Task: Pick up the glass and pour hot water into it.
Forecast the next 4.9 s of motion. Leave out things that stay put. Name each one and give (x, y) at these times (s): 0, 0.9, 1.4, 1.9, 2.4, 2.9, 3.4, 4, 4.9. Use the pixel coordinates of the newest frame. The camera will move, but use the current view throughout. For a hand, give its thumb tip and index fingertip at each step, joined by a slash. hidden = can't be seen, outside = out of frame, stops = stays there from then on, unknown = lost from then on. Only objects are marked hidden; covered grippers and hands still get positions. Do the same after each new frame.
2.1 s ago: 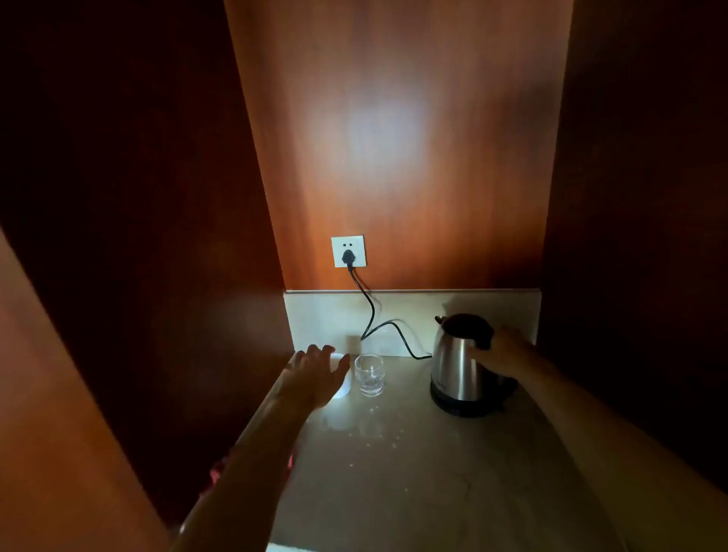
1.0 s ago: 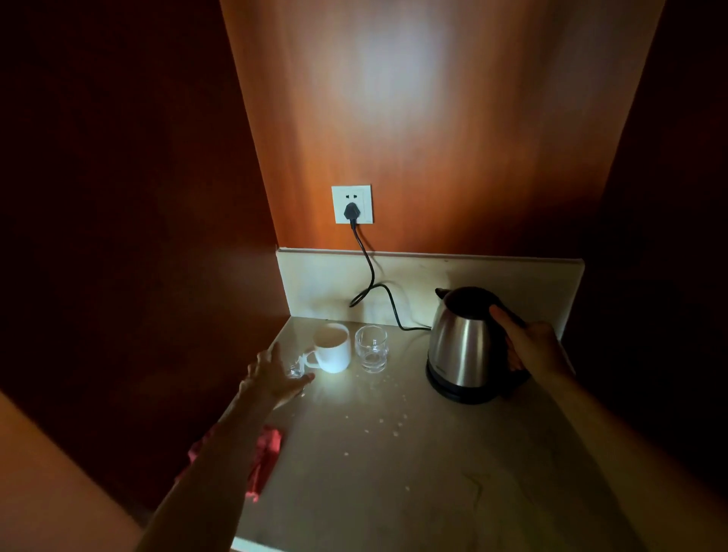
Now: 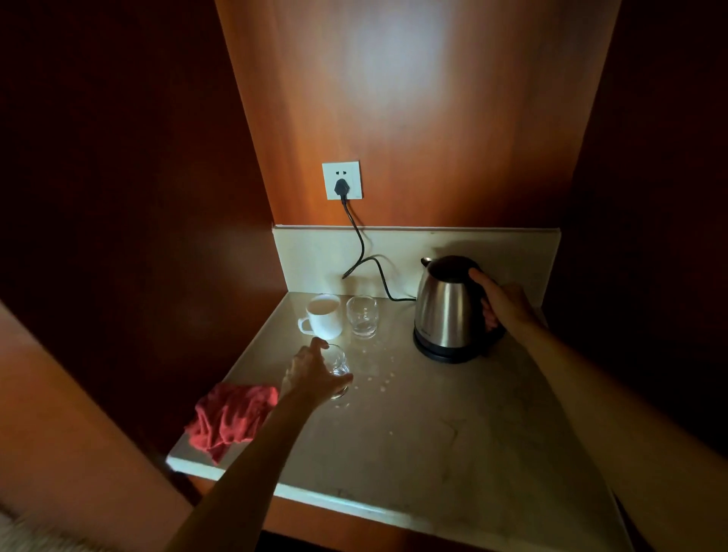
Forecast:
stainless steel electric kettle: (452, 307) (454, 307) (435, 299) (407, 365) (404, 381) (399, 375) (395, 373) (390, 368) (390, 365)
clear drinking glass: (333, 371) (329, 377) (324, 380) (321, 387) stops
left hand: (352, 376)/(327, 347) (354, 388)/(321, 354) (346, 394)/(323, 354) (339, 409)/(324, 361) stops
right hand: (469, 273)/(488, 303) (479, 273)/(485, 306) (464, 245)/(482, 283) (399, 298)/(440, 328) (372, 322)/(413, 339) (362, 322)/(404, 332) (353, 320)/(395, 325) (341, 320)/(383, 322) (338, 317)/(377, 319)

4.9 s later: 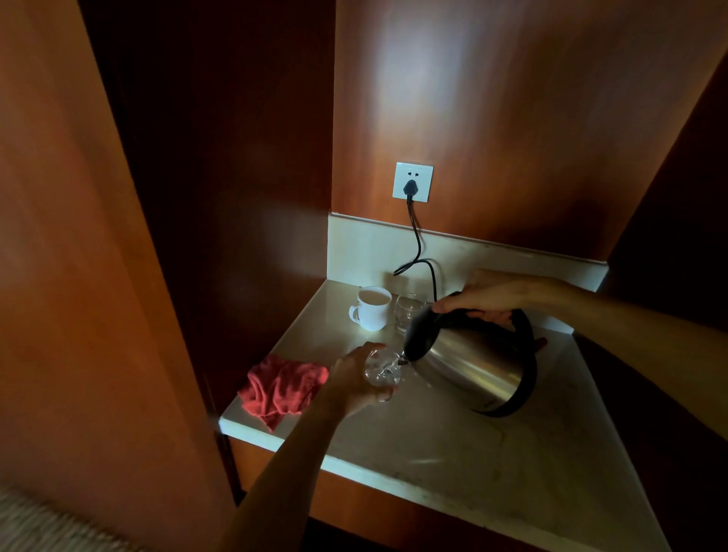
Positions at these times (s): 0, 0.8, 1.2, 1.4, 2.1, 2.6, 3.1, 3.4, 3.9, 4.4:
stainless steel electric kettle: (472, 359) (471, 355) (470, 354) (470, 353) (475, 368) (487, 331) (503, 317) stops
right hand: (432, 306)/(470, 314) (429, 307)/(472, 311) (427, 308)/(471, 311) (427, 307)/(471, 310) (444, 311)/(488, 323) (507, 274)/(527, 305) (536, 283)/(534, 314) (544, 293)/(545, 322) (547, 291)/(548, 316) (542, 299)/(552, 327)

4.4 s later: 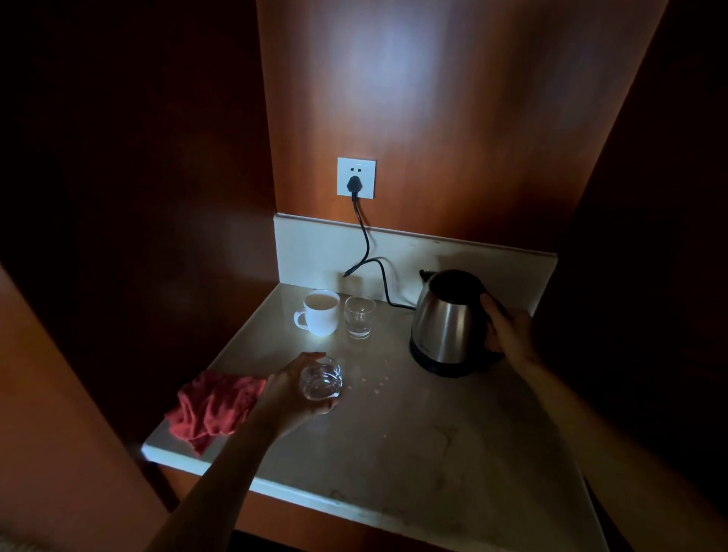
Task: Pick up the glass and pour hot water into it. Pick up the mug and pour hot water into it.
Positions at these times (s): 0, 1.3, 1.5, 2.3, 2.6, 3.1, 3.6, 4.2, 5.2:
stainless steel electric kettle: (449, 321) (451, 318) (451, 318) (452, 315) (451, 315) (453, 316) (456, 318) (456, 319) (423, 327)
clear drinking glass: (321, 382) (273, 333) (268, 336) stops
white ceramic mug: (321, 312) (321, 312) (321, 312) (321, 312) (323, 311) (326, 309) (337, 367) (342, 378) (344, 379)
left hand: (338, 409)/(326, 360) (290, 341)/(277, 324) (288, 340)/(266, 318) (342, 323)/(310, 295) (338, 320)/(310, 292) (346, 315)/(310, 290) (361, 380)/(324, 341) (365, 395)/(329, 352) (357, 404)/(338, 355)
right hand: (483, 297)/(494, 326) (482, 291)/(488, 319) (481, 290)/(481, 316) (482, 292)/(480, 318) (483, 293)/(493, 323) (483, 291)/(488, 321) (484, 292)/(488, 321) (485, 291)/(492, 322) (455, 272)/(471, 306)

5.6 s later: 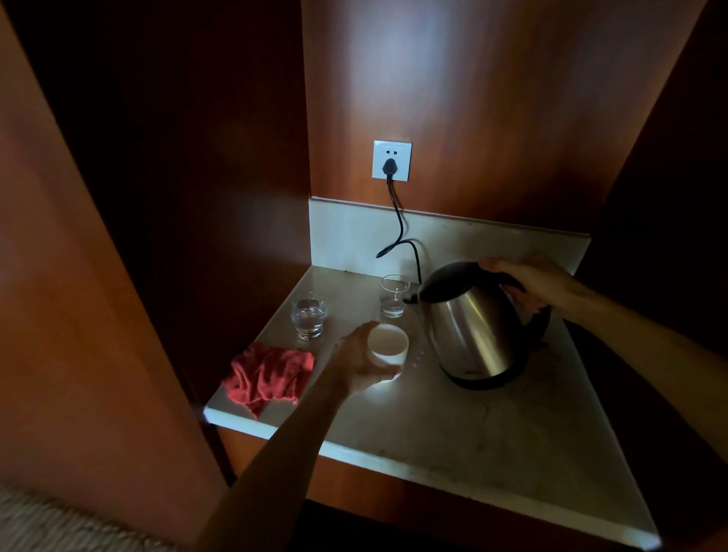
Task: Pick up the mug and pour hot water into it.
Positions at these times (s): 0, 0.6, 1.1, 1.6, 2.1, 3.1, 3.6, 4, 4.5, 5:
stainless steel electric kettle: (474, 322) (481, 343) (477, 339) (476, 331) (475, 327) (473, 324) (471, 323) stops
right hand: (480, 260)/(512, 292) (462, 287)/(502, 306) (450, 286)/(486, 299) (437, 280)/(468, 294) (428, 281)/(460, 290) (425, 281)/(467, 280) (419, 280)/(465, 276) (425, 276)/(453, 279) (422, 275)/(450, 277) (418, 274)/(447, 277)

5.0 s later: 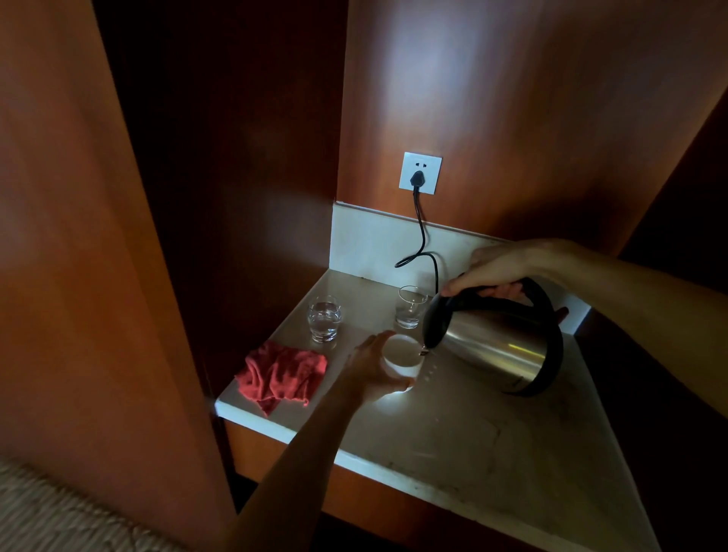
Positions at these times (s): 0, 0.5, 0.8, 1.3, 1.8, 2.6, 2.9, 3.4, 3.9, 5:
stainless steel electric kettle: (493, 339) (492, 338) (493, 339) (495, 345) (501, 361) (513, 312) (513, 314) (507, 314) stops
white ceramic mug: (402, 361) (402, 360) (402, 361) (402, 361) (402, 361) (403, 361) (404, 360) (402, 361) (386, 304) (381, 309)
left hand: (413, 383)/(395, 332) (414, 382)/(395, 331) (415, 384)/(396, 332) (414, 384)/(397, 334) (415, 385)/(399, 335) (418, 387)/(400, 336) (417, 385)/(403, 335) (416, 384)/(399, 339) (400, 318)/(375, 283) (429, 314)/(402, 285)
right hand: (445, 288)/(473, 294) (443, 289)/(473, 294) (445, 291)/(472, 294) (447, 295)/(490, 298) (471, 300)/(513, 316) (547, 275)/(543, 306) (551, 282)/(546, 312) (541, 287)/(534, 316) (538, 288)/(533, 315) (538, 288)/(543, 321)

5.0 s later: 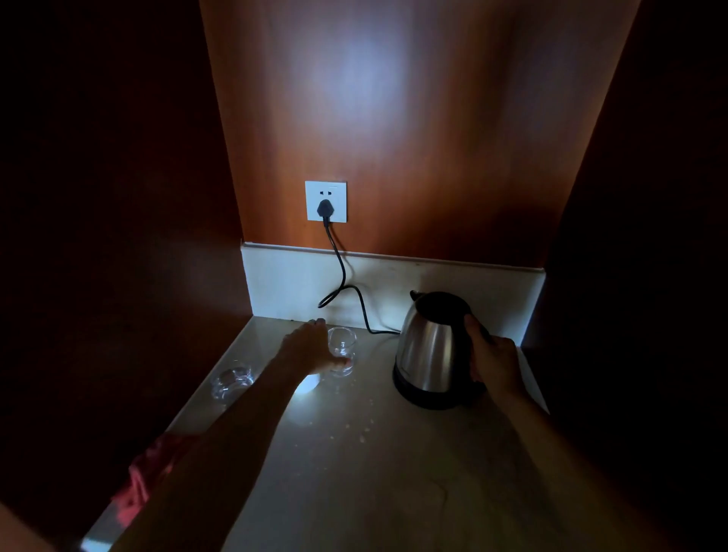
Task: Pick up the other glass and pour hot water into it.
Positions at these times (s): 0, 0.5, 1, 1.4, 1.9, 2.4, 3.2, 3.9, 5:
stainless steel electric kettle: (436, 347) (436, 346) (440, 350) (438, 352) (438, 352) (433, 337) (436, 444) (428, 441) (421, 430)
clear drinking glass: (340, 352) (345, 348) (342, 397) (332, 439) (334, 444) stops
left hand: (354, 363)/(322, 332) (364, 357)/(337, 326) (363, 416)/(330, 374) (353, 454)/(319, 413) (356, 473)/(324, 423) (354, 479)/(326, 428) (349, 480)/(325, 424) stops
right hand: (465, 318)/(475, 355) (464, 320)/(474, 355) (464, 319)/(472, 355) (466, 317)/(470, 355) (466, 318)/(472, 353) (478, 291)/(477, 318) (412, 364)/(461, 388) (392, 369)/(444, 384) (359, 373)/(415, 370)

